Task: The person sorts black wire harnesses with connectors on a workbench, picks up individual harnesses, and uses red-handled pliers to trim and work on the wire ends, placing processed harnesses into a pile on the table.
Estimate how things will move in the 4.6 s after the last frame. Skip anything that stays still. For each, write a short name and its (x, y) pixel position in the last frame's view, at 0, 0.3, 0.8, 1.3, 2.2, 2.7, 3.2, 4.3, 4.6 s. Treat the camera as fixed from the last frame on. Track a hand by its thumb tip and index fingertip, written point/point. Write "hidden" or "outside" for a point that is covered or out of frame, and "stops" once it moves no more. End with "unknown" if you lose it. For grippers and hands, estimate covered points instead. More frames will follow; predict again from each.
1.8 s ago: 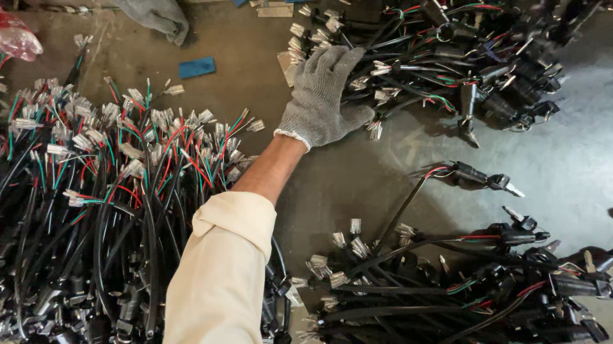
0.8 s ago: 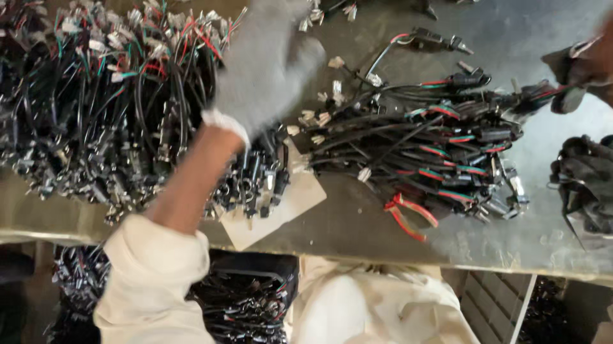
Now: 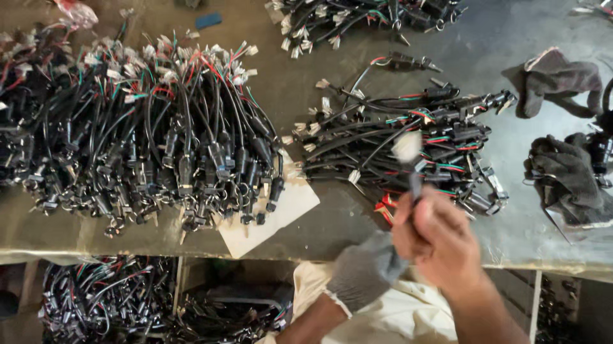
black wire harness with key switch: (415, 186) (378, 214) (371, 209) (366, 189) (399, 160) (313, 171) (305, 216) (302, 187) (308, 192)
left hand: (407, 259)/(399, 244) (369, 235)/(379, 212) (350, 202)/(368, 195) (371, 196)/(377, 184) (369, 207)/(380, 201) (359, 193)/(357, 182) (363, 208)/(354, 192) (344, 207)/(341, 179) (346, 212)/(334, 185)
right hand: (445, 199)/(417, 207) (391, 234)/(393, 231) (368, 220)/(380, 236) (385, 209)/(390, 204) (403, 174)/(404, 143) (378, 207)/(380, 182) (377, 217)/(376, 198) (362, 217)/(359, 203) (364, 217)/(355, 218)

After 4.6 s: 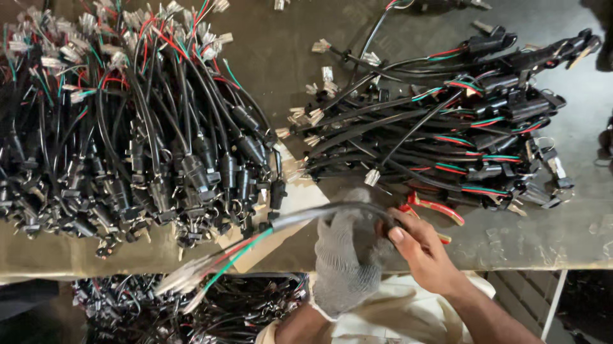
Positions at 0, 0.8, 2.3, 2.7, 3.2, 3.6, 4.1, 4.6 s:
red-handled pliers: (419, 207) (419, 207) (412, 206) (424, 224) (405, 233) (397, 234) (406, 234) (400, 235)
black wire harness with key switch: (321, 210) (298, 191) (378, 137) (444, 147) (426, 179) (392, 145) (426, 144) (445, 140)
left hand: (373, 241)/(354, 207) (370, 245)/(373, 241) (360, 228)/(371, 225) (373, 245)/(380, 210) (386, 275)/(376, 206) (376, 248)/(358, 209) (380, 248)/(366, 212) (371, 242)/(363, 200)
right hand: (394, 235)/(381, 232) (376, 250)/(364, 233) (401, 222)/(424, 199) (414, 233)/(405, 210) (394, 228)/(395, 211) (384, 235)/(396, 219) (402, 238)/(407, 221) (389, 240)/(400, 223)

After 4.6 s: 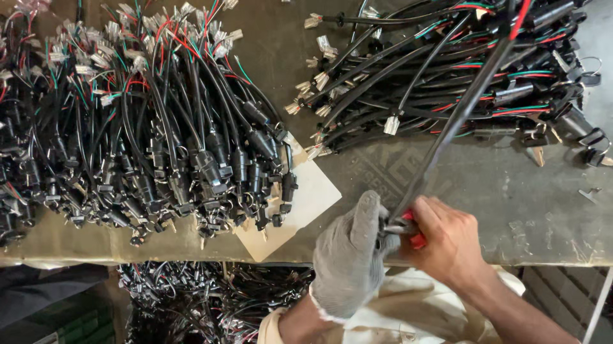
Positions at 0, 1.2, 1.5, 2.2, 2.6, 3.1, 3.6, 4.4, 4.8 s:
red-handled pliers: (411, 229) (406, 187) stops
black wire harness with key switch: (452, 129) (170, 122) stops
black wire harness with key switch: hidden outside (431, 138) (371, 227) (385, 202) (479, 288) (341, 193) (322, 210) (335, 167)
left hand: (379, 237)/(367, 193) (376, 220)/(366, 180) (430, 224)/(424, 192) (332, 227)/(362, 203) (389, 234)/(408, 225) (457, 294)/(464, 282) (375, 215)/(372, 191) (394, 228)/(384, 191) (396, 234)/(403, 207)
right hand: (401, 234)/(413, 216) outside (448, 187)/(424, 175) (399, 265)/(400, 245) (432, 239)/(432, 218) outside/(570, 216) (411, 218)/(401, 209) (410, 223)/(398, 201) (408, 222)/(405, 223)

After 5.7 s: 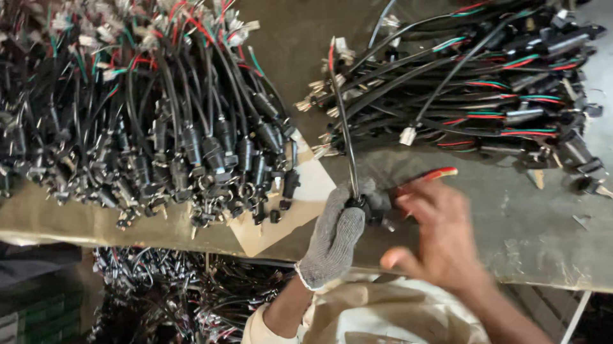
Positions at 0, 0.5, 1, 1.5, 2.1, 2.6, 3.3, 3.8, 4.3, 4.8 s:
red-handled pliers: (407, 189) (482, 223) (418, 232) (411, 236) (405, 233) (398, 229) (411, 203) stops
black wire harness with key switch: (347, 139) (437, 143) (452, 171) (420, 137) (427, 139) (458, 166) (181, 101) stops
black wire harness with key switch: hidden hidden hidden hidden hidden hidden (460, 48) (505, 205) (392, 197) (359, 236)
left hand: (366, 214)/(373, 191) (389, 252)/(395, 229) (395, 272)/(388, 204) (390, 246)/(376, 203) (378, 239)/(372, 194) (381, 258)/(376, 204) (321, 210)/(299, 163) (448, 245)/(443, 189) (407, 236)/(408, 214) (351, 252)/(374, 231)
right hand: (385, 251)/(402, 199) (462, 244)/(444, 221) (410, 221)/(418, 215) (407, 237)/(417, 220) (399, 237)/(407, 223) (392, 238)/(399, 219) (469, 70)/(465, 59) (586, 182)/(561, 154) (437, 218)/(404, 235) (379, 256)/(383, 241)

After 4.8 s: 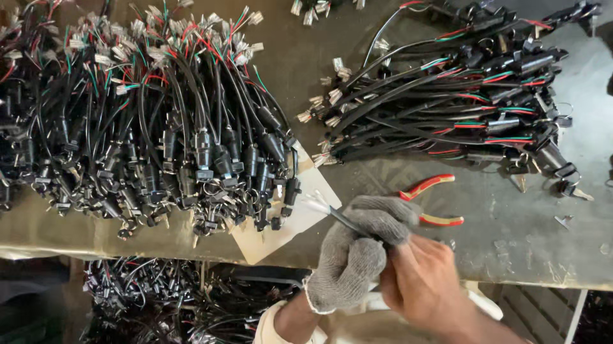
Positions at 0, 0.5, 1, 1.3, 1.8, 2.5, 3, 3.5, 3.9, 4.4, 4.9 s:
red-handled pliers: (415, 204) (415, 204) (415, 204) (415, 204) (415, 204) (415, 204) (415, 204) (415, 204) (440, 202) (408, 225) (402, 232)
black wire harness with key switch: (364, 231) (476, 273) (429, 179) (303, 208) (308, 232) (336, 168) (323, 216) (350, 146) (388, 129) (453, 194) (423, 137)
left hand: (360, 238)/(380, 222) (471, 303)/(451, 258) (389, 241)/(406, 252) (382, 221)/(376, 201) (387, 234)/(373, 218) (390, 236)/(391, 204) (391, 266)/(395, 253) (363, 211)/(368, 193) (360, 221)/(366, 211) (371, 233)/(377, 202) (384, 246)/(368, 198)
right hand: (382, 255)/(385, 240) (602, 271)/(502, 238) (491, 164)/(435, 152) (399, 233)/(400, 215) (399, 230)/(394, 207) (399, 233)/(389, 232) (409, 266)/(380, 241) (375, 242)/(391, 196) (421, 219)/(432, 195) (411, 228)/(408, 210) (395, 237)/(402, 212)

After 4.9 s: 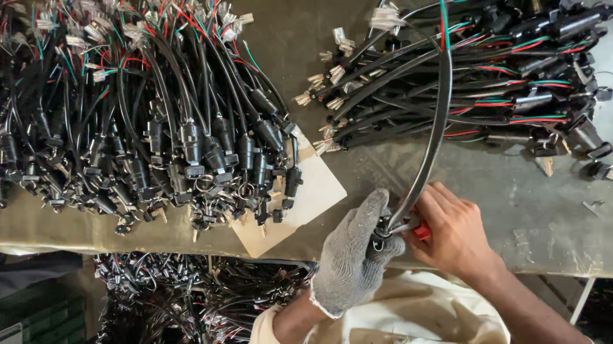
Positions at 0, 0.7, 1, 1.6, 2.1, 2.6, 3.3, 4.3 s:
red-handled pliers: (416, 227) (413, 226) (417, 233) (405, 206) (423, 195) stops
black wire harness with key switch: (441, 119) (454, 126) (476, 225) (340, 160) (198, 86) stops
black wire harness with key switch: hidden hidden hidden hidden (449, 33) (399, 135) (373, 226) (505, 220)
left hand: (397, 244)/(379, 193) (389, 242)/(373, 188) (399, 283)/(412, 225) (325, 216)/(285, 163) (359, 221)/(340, 177) (437, 227)/(428, 190) (342, 221)/(379, 200) (414, 242)/(421, 229)
right hand: (407, 230)/(415, 203) (405, 232)/(415, 215) (386, 219)/(405, 215) (389, 219)/(406, 184) (443, 26)/(442, 20) (439, 186)/(422, 183) (403, 258)/(411, 253) outside

